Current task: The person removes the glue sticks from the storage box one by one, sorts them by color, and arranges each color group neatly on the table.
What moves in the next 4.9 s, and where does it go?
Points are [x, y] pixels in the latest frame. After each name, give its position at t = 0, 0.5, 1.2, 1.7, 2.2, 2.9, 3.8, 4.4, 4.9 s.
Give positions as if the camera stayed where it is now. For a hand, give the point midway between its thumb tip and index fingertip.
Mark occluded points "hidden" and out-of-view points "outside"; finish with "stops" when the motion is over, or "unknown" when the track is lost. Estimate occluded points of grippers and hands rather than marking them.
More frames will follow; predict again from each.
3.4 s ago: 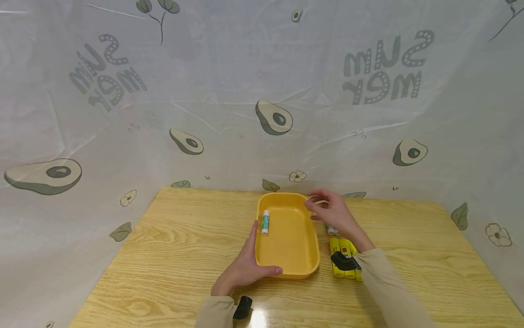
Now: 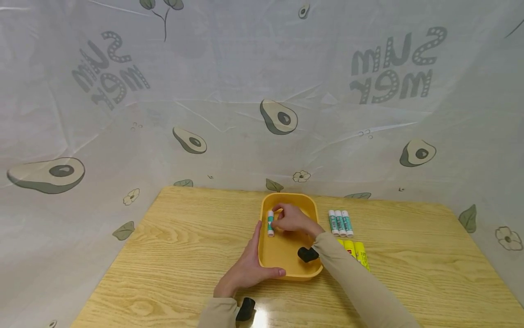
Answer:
white and teal glue stick: [271, 223] [273, 226] [277, 228] [279, 226] [282, 222] [292, 220] [322, 222] [343, 224] [355, 225]
right hand: [276, 219] [277, 221] [278, 223] [280, 220] [282, 213] [293, 212] [323, 211] [343, 213] [357, 214]

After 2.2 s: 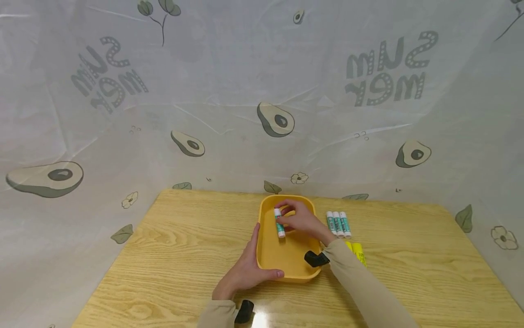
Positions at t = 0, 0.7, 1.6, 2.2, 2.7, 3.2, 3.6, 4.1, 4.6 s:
white and teal glue stick: [280, 223] [290, 222] [319, 223] [340, 224] [352, 225] stops
right hand: [280, 215] [291, 213] [320, 213] [340, 214] [354, 214] stops

